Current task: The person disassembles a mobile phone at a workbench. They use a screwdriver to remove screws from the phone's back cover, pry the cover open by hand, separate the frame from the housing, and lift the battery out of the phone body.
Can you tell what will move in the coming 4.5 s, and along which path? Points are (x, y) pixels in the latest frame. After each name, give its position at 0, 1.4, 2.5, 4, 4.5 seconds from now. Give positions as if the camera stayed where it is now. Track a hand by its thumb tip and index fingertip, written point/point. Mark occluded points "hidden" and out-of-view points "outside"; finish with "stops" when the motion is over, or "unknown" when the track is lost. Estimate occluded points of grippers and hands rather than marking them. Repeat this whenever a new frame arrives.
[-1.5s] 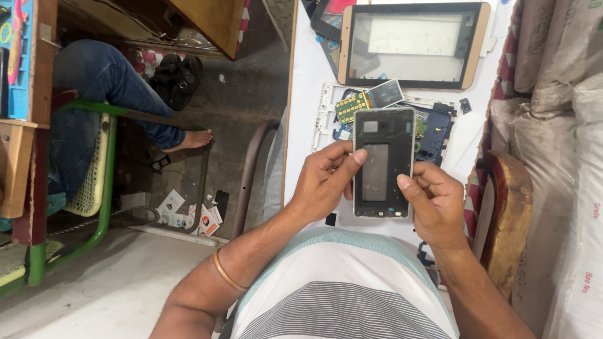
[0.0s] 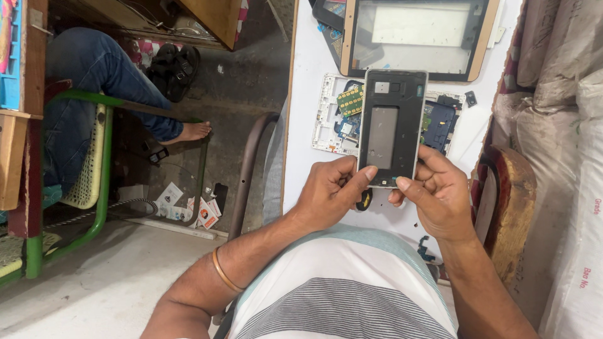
black smartphone body with silver rim: (392, 128) (404, 129) (404, 126) (370, 141) (363, 156)
left hand: (371, 171)/(359, 192) (378, 179)/(359, 196) (377, 179)/(358, 194) (345, 144)/(351, 142) (362, 175)/(359, 127)
right hand: (402, 179)/(400, 147) (394, 186)/(399, 162) (394, 185)/(392, 166) (397, 181)/(388, 165) (351, 217)/(372, 178)

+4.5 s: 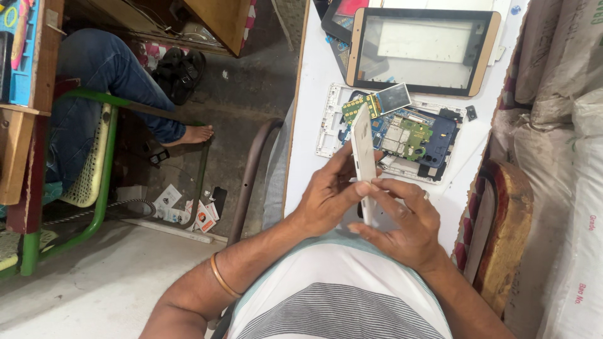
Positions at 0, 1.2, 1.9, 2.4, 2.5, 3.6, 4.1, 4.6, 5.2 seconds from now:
black smartphone body with silver rim: (365, 165) (330, 138) (334, 135) (295, 116) (292, 116) (313, 123) (317, 125) (318, 125) (333, 136)
black and yellow screwdriver: (362, 209) (362, 192) (387, 207) (441, 197) (452, 191) (393, 174) (397, 178) (403, 171) (519, 184)
navy phone housing with green board: (421, 140) (421, 140) (421, 140) (421, 140) (421, 140) (415, 117) (418, 113) (414, 100) (412, 106)
keypad circuit board with small screen: (377, 104) (377, 104) (377, 104) (377, 104) (377, 104) (369, 101) (364, 103) (353, 106) (353, 111)
left hand: (363, 184)/(362, 136) (347, 165)/(317, 110) (323, 139)/(321, 118) (293, 124)/(283, 107) (296, 125)/(282, 107) (297, 126)/(301, 112) (303, 127)/(307, 111) (306, 128)/(308, 111) (314, 134)/(322, 118)
right hand: (351, 225)/(373, 187) (371, 205)/(355, 194) (383, 203)/(383, 202) (422, 202)/(449, 185) (435, 199)/(458, 181) (389, 173)/(401, 147) (390, 175)/(405, 146) (399, 179)/(408, 142) (492, 176)/(488, 181)

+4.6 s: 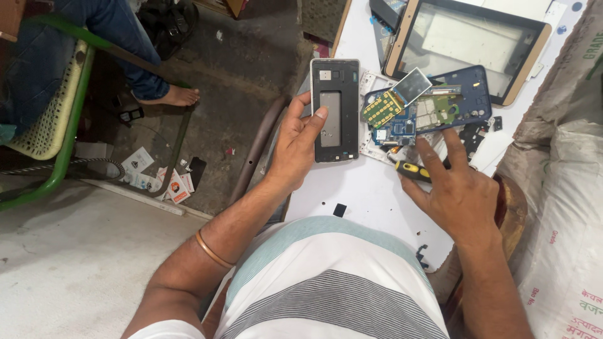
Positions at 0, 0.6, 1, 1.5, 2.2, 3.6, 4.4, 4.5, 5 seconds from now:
black smartphone body with silver rim: (334, 110) (349, 124) (375, 149) (394, 155) (384, 155) (377, 146) (384, 146) (386, 148) (385, 152)
black and yellow screwdriver: (410, 169) (519, 198) (507, 201) (433, 184) (441, 174) (441, 185) (429, 183) (436, 184) (431, 187)
silver and black phone battery: hidden (449, 191) (432, 192) (379, 188) (387, 170) (395, 173) (390, 179) (393, 178) (388, 174)
left hand: (323, 111)/(325, 93) (332, 119)/(340, 104) (353, 144)/(367, 131) (366, 154)/(383, 141) (364, 158)/(378, 139) (358, 152)/(363, 128) (365, 162)/(370, 131) stops
right hand: (404, 177)/(421, 142) (496, 187)/(490, 191) (475, 190)/(474, 192) (407, 173)/(412, 173) (414, 161)/(423, 162) (412, 178)/(415, 156) (405, 181)/(404, 163) (408, 181)/(410, 166) (403, 177)/(403, 166)

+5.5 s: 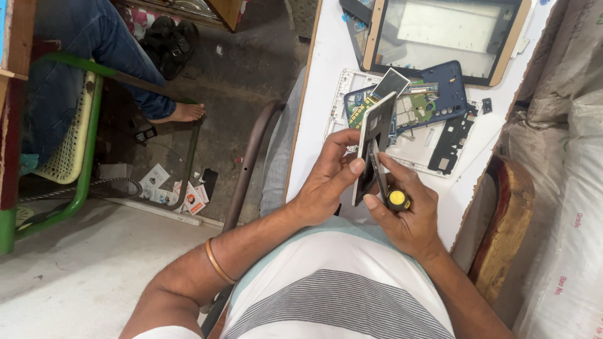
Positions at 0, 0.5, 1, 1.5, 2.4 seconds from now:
black smartphone body with silver rim: (373, 147) (359, 149) (363, 150) (367, 156) (362, 158)
black and yellow screwdriver: (396, 197) (397, 198) (425, 202) (391, 209) (402, 203)
silver and black phone battery: (379, 171) (372, 167) (410, 163) (379, 171) (383, 167)
left hand: (359, 164)/(364, 137) (354, 161)/(352, 124) (363, 168)/(355, 118) (372, 194)/(357, 132) (344, 162)/(359, 129)
right hand: (366, 196)/(384, 152) (373, 194)/(380, 178) (398, 183)/(405, 189) (374, 193)/(392, 200) (373, 209)/(376, 193)

